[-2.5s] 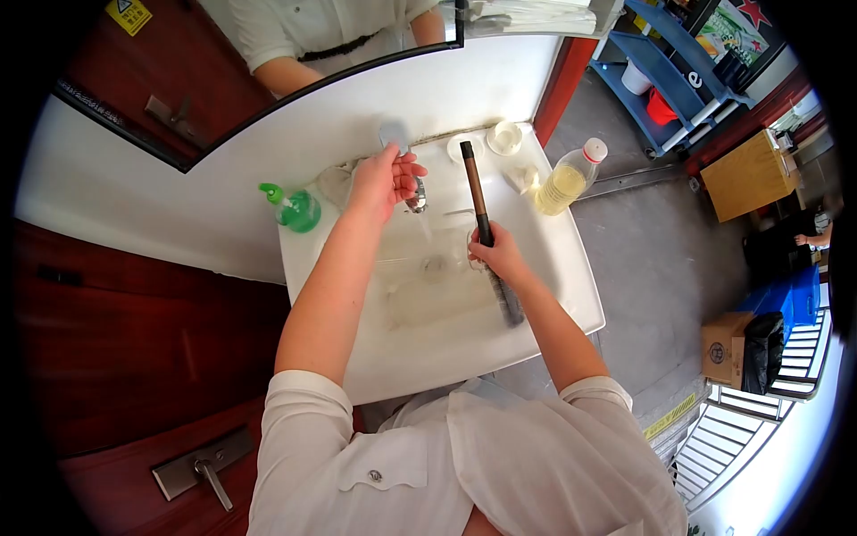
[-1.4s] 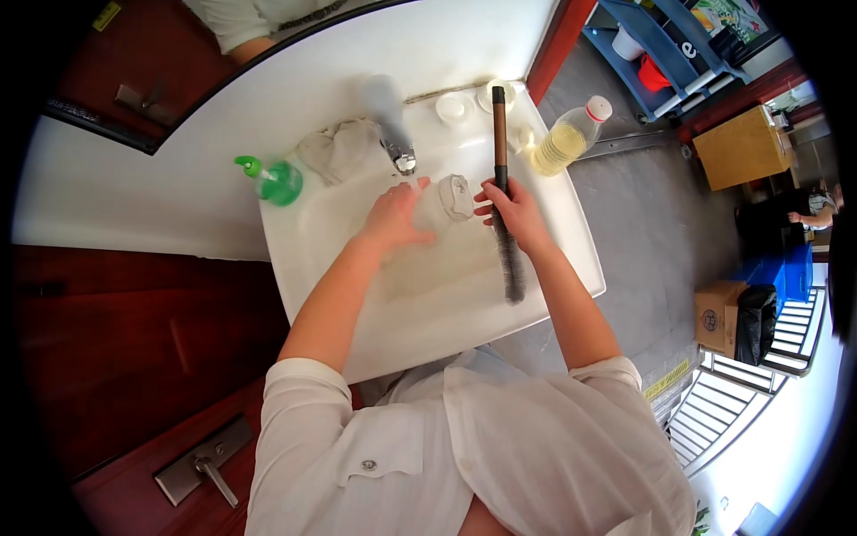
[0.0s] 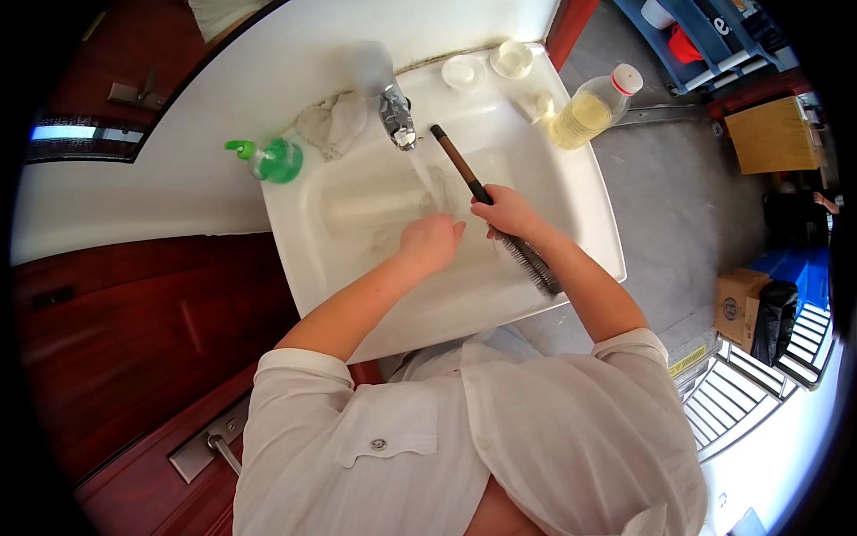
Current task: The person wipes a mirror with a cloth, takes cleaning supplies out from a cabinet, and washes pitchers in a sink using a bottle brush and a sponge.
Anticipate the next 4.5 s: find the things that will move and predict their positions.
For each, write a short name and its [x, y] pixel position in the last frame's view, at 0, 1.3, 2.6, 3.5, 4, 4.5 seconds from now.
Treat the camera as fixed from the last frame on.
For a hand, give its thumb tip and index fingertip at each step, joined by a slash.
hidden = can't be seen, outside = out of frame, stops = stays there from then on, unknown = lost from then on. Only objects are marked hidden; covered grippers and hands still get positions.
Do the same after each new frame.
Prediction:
bottle brush with brown and black handle: [493, 212] [490, 181] [505, 177] [508, 145] [524, 171] [518, 165]
left hand: [455, 231]/[446, 233] [403, 221]/[429, 211] [429, 207]/[413, 219] [402, 227]/[386, 196] [398, 239]/[378, 202] [397, 239]/[374, 201]
right hand: [476, 207]/[480, 208] [477, 183]/[481, 184] [490, 178]/[496, 180] [491, 158]/[497, 149] [520, 189]/[530, 175] [514, 182]/[526, 165]

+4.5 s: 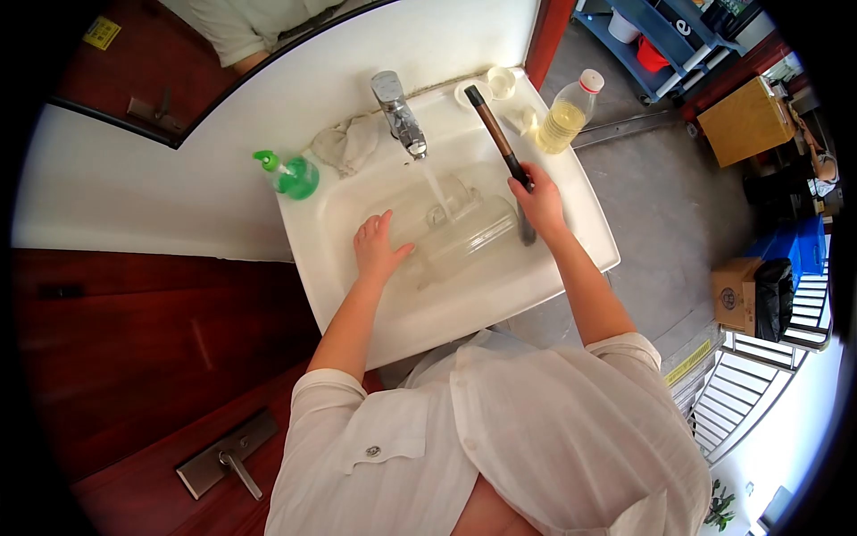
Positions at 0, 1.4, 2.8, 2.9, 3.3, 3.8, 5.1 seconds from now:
bottle brush with brown and black handle: [513, 167] [532, 205] [496, 263] [494, 265] [498, 266] [495, 268] [517, 253]
bottle of yellow dish soap: [568, 114] [568, 114] [372, 245] [370, 245] [359, 233] [356, 218] [275, 228]
left hand: [409, 246]/[387, 212] [523, 170]/[514, 110] [389, 265]/[383, 225] [381, 265]/[377, 227] [370, 248]/[372, 212] [362, 227]/[373, 201] [292, 227]/[254, 213]
right hand: [511, 181]/[520, 168] [532, 215]/[531, 199] [500, 258]/[486, 250] [496, 261]/[483, 254] [496, 262]/[483, 259] [495, 263]/[482, 262] [515, 249]/[507, 250]

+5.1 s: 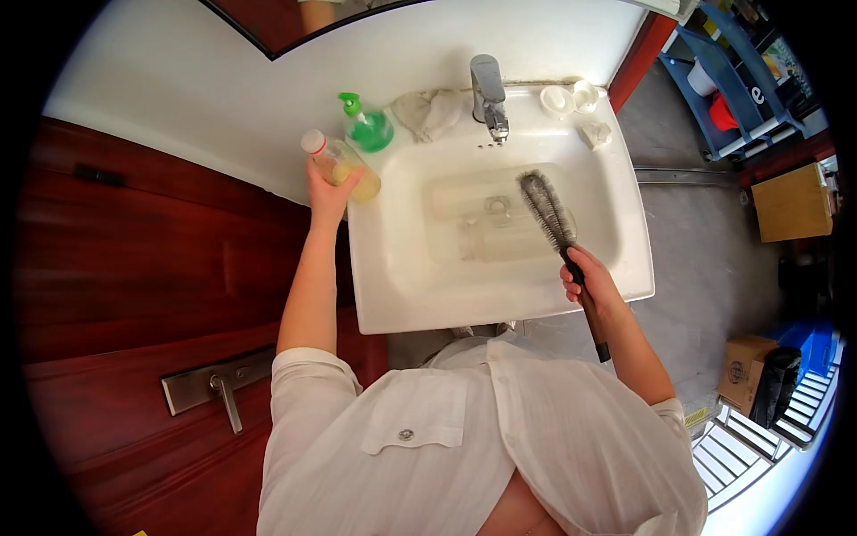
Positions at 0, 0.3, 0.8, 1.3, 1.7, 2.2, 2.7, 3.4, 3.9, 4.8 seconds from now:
bottle brush with brown and black handle: [569, 255] [596, 242] [592, 222] [557, 212] [527, 223] [526, 232] [532, 218] [523, 194] [525, 227] [525, 206]
clear plastic pitcher: [482, 198] [482, 198] [482, 198] [478, 204] [484, 206] [469, 200] [452, 190] [440, 150] [453, 191] [470, 186]
left hand: [361, 170]/[326, 148] [356, 173]/[318, 152] [446, 184]/[423, 204] [429, 174]/[439, 181] [446, 184]/[471, 188] [424, 194]/[453, 187] [426, 178]/[407, 188] [433, 138]/[375, 133] [416, 180]/[435, 170] [436, 173]/[453, 164]
right hand: [569, 250]/[560, 250] [596, 239]/[594, 229] [587, 215]/[585, 223] [561, 217]/[550, 215] [531, 226]/[510, 196] [567, 259]/[555, 232] [582, 245]/[566, 218] [564, 221]/[556, 194] [561, 251]/[544, 221] [588, 247]/[556, 217]

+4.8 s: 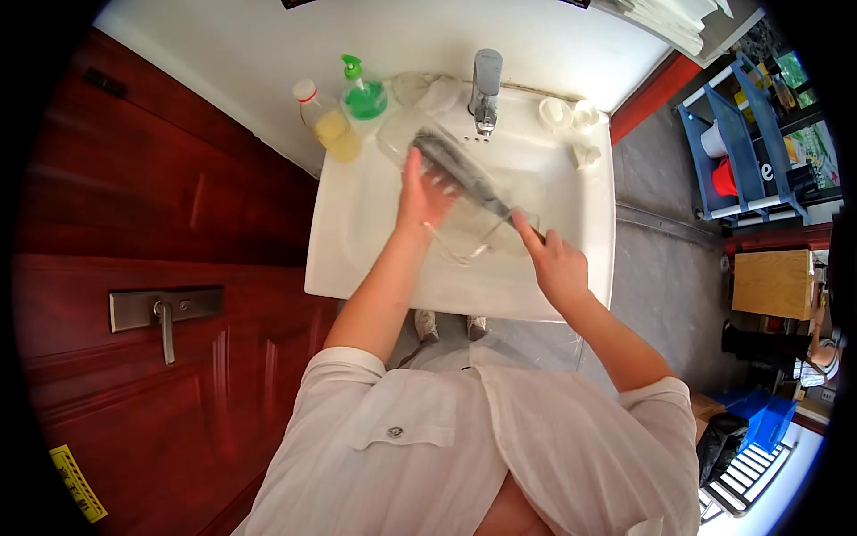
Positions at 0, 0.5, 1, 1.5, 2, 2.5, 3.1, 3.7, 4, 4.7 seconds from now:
bottle brush with brown and black handle: [490, 202] [482, 229] [506, 266] [489, 225] [484, 206] [483, 210] [456, 227] [453, 229] [457, 229] [473, 208]
clear plastic pitcher: [443, 172] [452, 176] [422, 169] [460, 183] [458, 168] [458, 172] [430, 180] [418, 174] [420, 176] [437, 182]
left hand: [409, 148]/[431, 146] [405, 150]/[439, 148] [376, 146]/[392, 144] [412, 162]/[446, 161] [395, 171]/[437, 162] [407, 170]/[436, 165] [385, 170]/[416, 156] [369, 171]/[423, 159] [367, 168]/[421, 158] [401, 174]/[427, 175]
right hand: [545, 258]/[517, 219] [519, 265]/[500, 250] [543, 307]/[527, 288] [512, 265]/[511, 231] [515, 247]/[505, 212] [506, 249]/[502, 217] [490, 270]/[492, 235] [483, 278]/[481, 241] [486, 282]/[486, 242] [508, 242]/[493, 215]

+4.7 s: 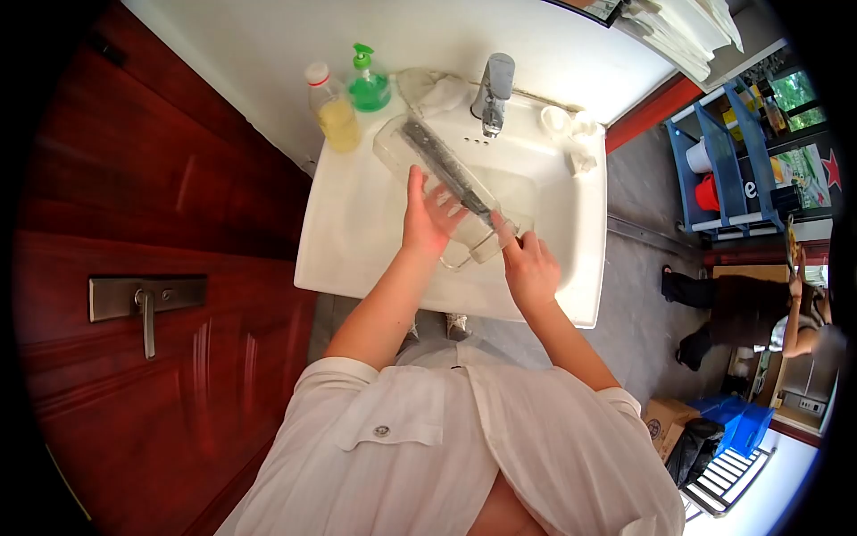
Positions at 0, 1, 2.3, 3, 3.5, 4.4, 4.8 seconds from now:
bottle brush with brown and black handle: [478, 208] [493, 239] [454, 217] [453, 217] [463, 244] [502, 263] [505, 262]
clear plastic pitcher: [442, 180] [416, 170] [443, 182] [439, 186] [410, 172] [410, 152] [408, 151]
left hand: [411, 168]/[431, 172] [383, 161]/[405, 166] [422, 173]/[454, 176] [426, 179]/[448, 182] [387, 166]/[416, 169] [390, 151]/[423, 152] [392, 147]/[407, 155]
right hand: [509, 243]/[498, 215] [526, 281]/[526, 258] [487, 257]/[485, 224] [477, 261]/[477, 229] [494, 286]/[489, 254] [539, 308]/[517, 285] [543, 312]/[530, 281]

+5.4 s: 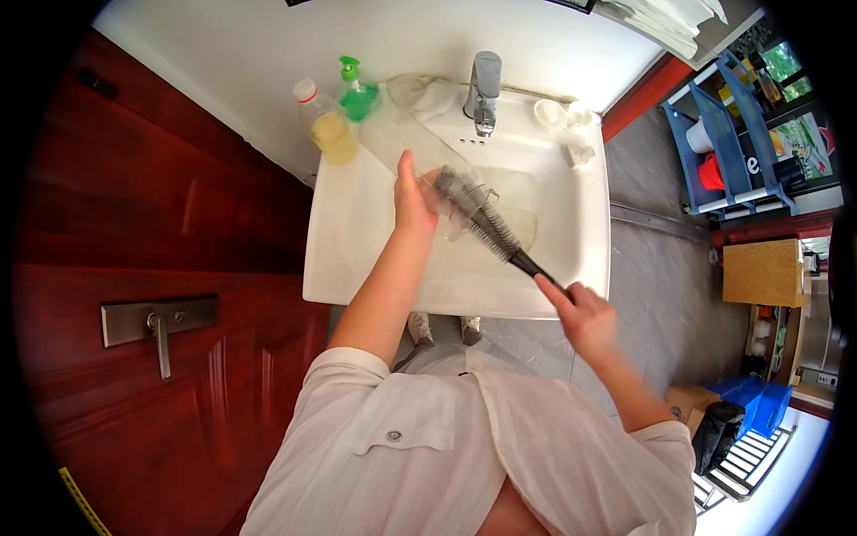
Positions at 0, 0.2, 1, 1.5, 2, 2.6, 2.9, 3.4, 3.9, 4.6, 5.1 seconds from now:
bottle brush with brown and black handle: [518, 257] [537, 251] [544, 252] [517, 275] [552, 249] [513, 268] [510, 270] [522, 272] [493, 279] [503, 228] [482, 227]
clear plastic pitcher: [420, 163] [426, 170] [425, 174] [411, 162] [423, 174] [418, 172] [419, 169] [419, 169] [428, 174] [479, 198] [440, 195]
left hand: [401, 152]/[415, 160] [416, 157]/[423, 177] [407, 161]/[416, 182] [392, 157]/[403, 165] [409, 169]/[422, 184] [400, 165]/[417, 172] [401, 163]/[417, 172] [395, 170]/[422, 168] [399, 174]/[428, 165] [432, 188]/[467, 186] [380, 172]/[430, 140]
right hand: [569, 301]/[543, 276] [586, 298]/[557, 269] [591, 294]/[570, 266] [553, 320]/[531, 294] [609, 289]/[579, 263] [548, 318]/[534, 290] [539, 321]/[530, 286] [556, 314]/[547, 283] [524, 329]/[523, 292] [538, 272]/[523, 249] [532, 273]/[503, 269]

